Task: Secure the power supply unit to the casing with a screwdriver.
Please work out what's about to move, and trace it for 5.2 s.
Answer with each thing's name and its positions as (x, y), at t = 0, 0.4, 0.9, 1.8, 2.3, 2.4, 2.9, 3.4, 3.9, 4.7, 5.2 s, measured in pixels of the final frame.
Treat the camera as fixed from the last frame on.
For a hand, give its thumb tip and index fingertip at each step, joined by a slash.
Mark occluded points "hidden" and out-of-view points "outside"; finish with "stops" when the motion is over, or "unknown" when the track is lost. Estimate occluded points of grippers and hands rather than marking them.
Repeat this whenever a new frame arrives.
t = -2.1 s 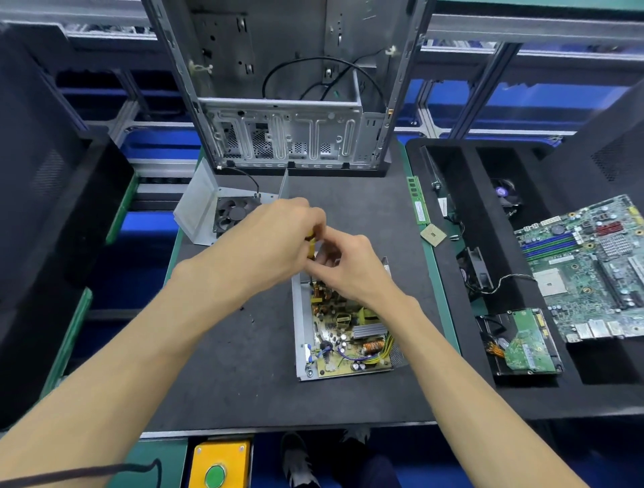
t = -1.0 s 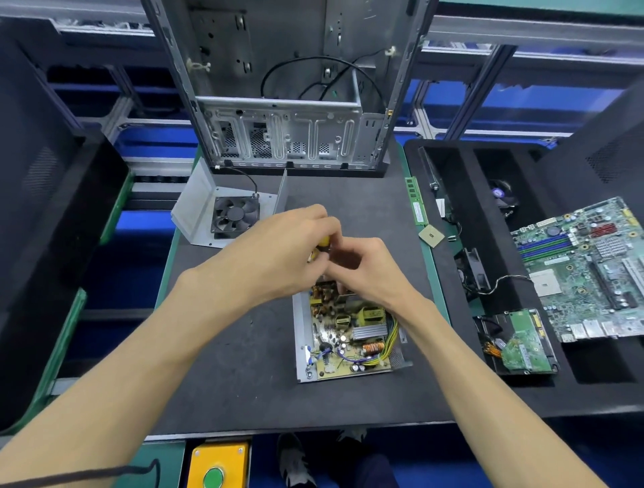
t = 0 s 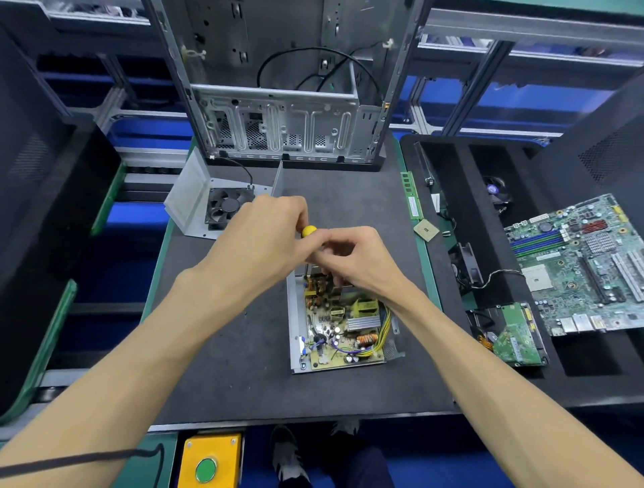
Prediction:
left hand: (328, 227)/(301, 232) (318, 243)/(328, 235) (308, 240)/(333, 238) (317, 231)/(331, 226) (311, 246)/(307, 240) (313, 235)/(307, 226) (302, 233)/(311, 233) (312, 235)/(319, 234) (312, 244)/(323, 244) (324, 243)/(316, 226) (309, 229)/(312, 229)
right hand: (306, 245)/(305, 250) (314, 251)/(314, 246) (311, 249)/(315, 250) (306, 245)/(318, 243) (311, 249)/(306, 242) (321, 239)/(313, 230) (307, 258)/(326, 251) (306, 258)/(333, 259) (331, 238)/(331, 250) stops

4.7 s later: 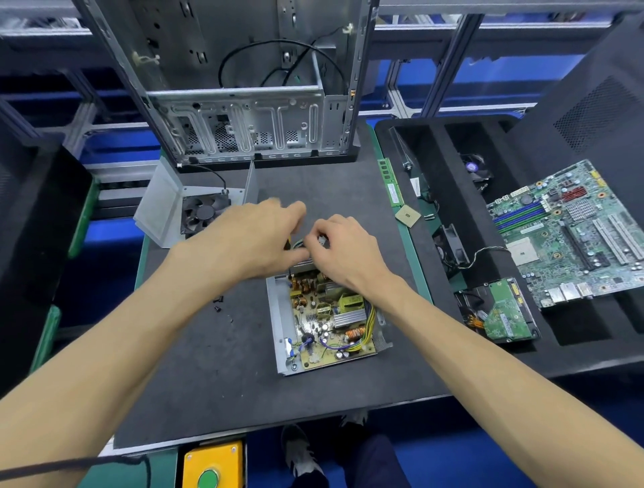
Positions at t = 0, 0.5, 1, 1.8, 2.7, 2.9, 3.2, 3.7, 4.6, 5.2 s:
yellow and black screwdriver: hidden (275, 230) (248, 208) (253, 219) (266, 240) (268, 241) (274, 238) hidden hidden hidden
left hand: (301, 242)/(290, 226) (281, 229)/(283, 230) (254, 208)/(254, 206) (259, 220)/(259, 219) (274, 240)/(273, 239) (276, 242)/(275, 240) (289, 236)/(273, 236) (292, 238)/(288, 236) (296, 247)/(301, 227) (289, 235)/(290, 218)
right hand: (309, 233)/(313, 247) (311, 233)/(313, 247) (285, 262)/(305, 257) (290, 264)/(306, 246) stops

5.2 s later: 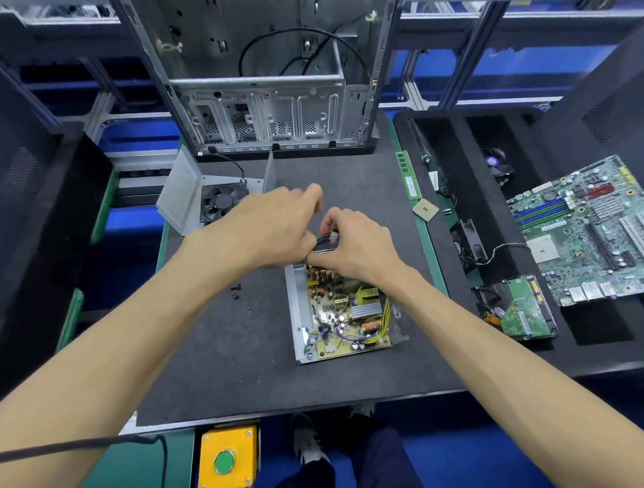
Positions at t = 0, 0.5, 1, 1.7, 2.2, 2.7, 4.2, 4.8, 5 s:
yellow and black screwdriver: hidden hidden hidden hidden hidden (315, 174) (387, 194) (304, 184) (299, 185)
left hand: (309, 225)/(310, 209) (325, 217)/(304, 208) (309, 236)/(320, 215) (316, 218)/(303, 215) (324, 221)/(319, 207) (225, 155)/(239, 180) (306, 225)/(333, 218) (237, 253)/(242, 252) (240, 250)/(244, 253)
right hand: (306, 254)/(324, 234) (305, 255)/(323, 236) (303, 253)/(325, 234) (324, 226)/(330, 230) (349, 215)/(339, 218) (291, 171)/(288, 197) (385, 187)/(360, 190) (297, 180)/(298, 182) (291, 178)/(295, 182)

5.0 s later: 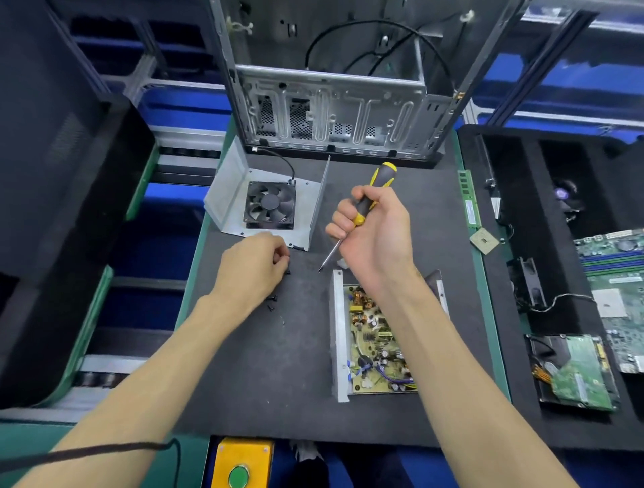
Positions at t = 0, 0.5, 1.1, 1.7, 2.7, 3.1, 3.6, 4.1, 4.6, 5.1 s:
yellow and black screwdriver: (365, 205) (380, 213) (407, 229) (501, 271) (590, 396) (558, 408) (580, 402) (560, 390) (500, 343) (469, 270)
small screw: hidden (313, 236) (327, 246) (406, 285) (486, 417) (472, 435) (475, 418) hidden hidden hidden
left hand: (282, 257)/(286, 261) (306, 244)/(312, 240) (318, 252)/(322, 248) (391, 289)/(402, 287) (394, 375)/(390, 350) (384, 376)/(380, 360) (397, 397)/(408, 394) (380, 385)/(394, 375) (351, 334)/(346, 308) (274, 274)/(282, 270)
right hand: (357, 195)/(362, 202) (385, 192)/(386, 207) (413, 206)/(414, 224) (511, 244)/(513, 272) (576, 372)/(583, 402) (527, 390)/(545, 425) (566, 379)/(572, 405) (552, 362)/(555, 397) (518, 309)/(480, 333) (494, 235)/(450, 265)

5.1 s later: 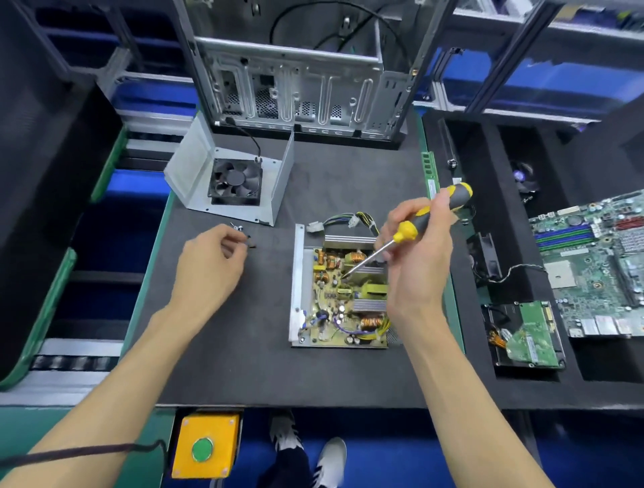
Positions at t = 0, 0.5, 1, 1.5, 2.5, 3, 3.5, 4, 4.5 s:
yellow and black screwdriver: (414, 225) (348, 194) (395, 206) (463, 270) (427, 314) (425, 316) (414, 320) (410, 320) (400, 314)
small screw: hidden hidden (312, 226) (379, 278) hidden hidden hidden hidden hidden
left hand: (238, 247)/(245, 243) (244, 233)/(248, 237) (300, 226)/(309, 221) (368, 283)/(373, 278) (358, 319)/(370, 319) (360, 320)/(373, 326) (451, 342)/(413, 315) (446, 327)/(425, 314) (425, 312)/(408, 311)
right hand: (436, 192)/(395, 220) (363, 165)/(332, 190) (414, 178)/(381, 199) (481, 242)/(450, 263) (411, 319)/(406, 327) (409, 319)/(404, 326) (396, 330)/(396, 338) (394, 337)/(408, 341) (384, 332)/(404, 323)

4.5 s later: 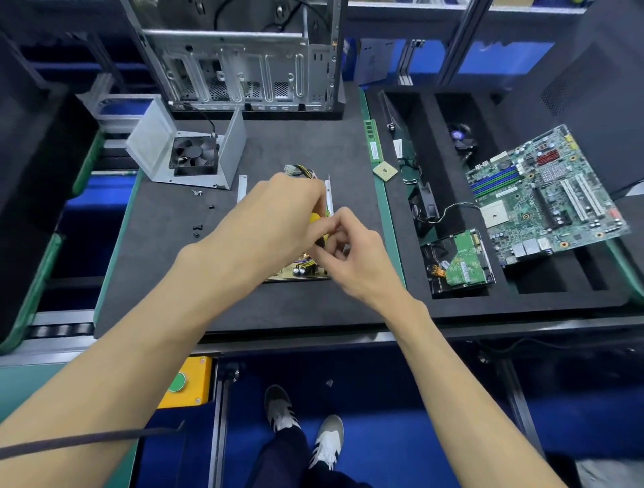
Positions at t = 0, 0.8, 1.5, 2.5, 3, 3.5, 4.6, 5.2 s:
yellow and black screwdriver: (316, 223) (329, 218) (331, 222) (338, 222) (339, 223) (337, 225) (330, 230) (374, 189)
left hand: (331, 215)/(317, 215) (333, 222)/(332, 215) (341, 222)/(335, 220) (357, 229)/(333, 218) (342, 228)/(349, 229) (338, 236)/(347, 233) (344, 232)/(335, 226) (288, 170)/(309, 156)
right hand: (308, 243)/(326, 236) (321, 233)/(331, 228) (316, 242)/(340, 236) (323, 240)/(348, 237) (325, 239)/(340, 231) (328, 241)/(336, 230) (325, 249)/(339, 247) (362, 175)/(367, 182)

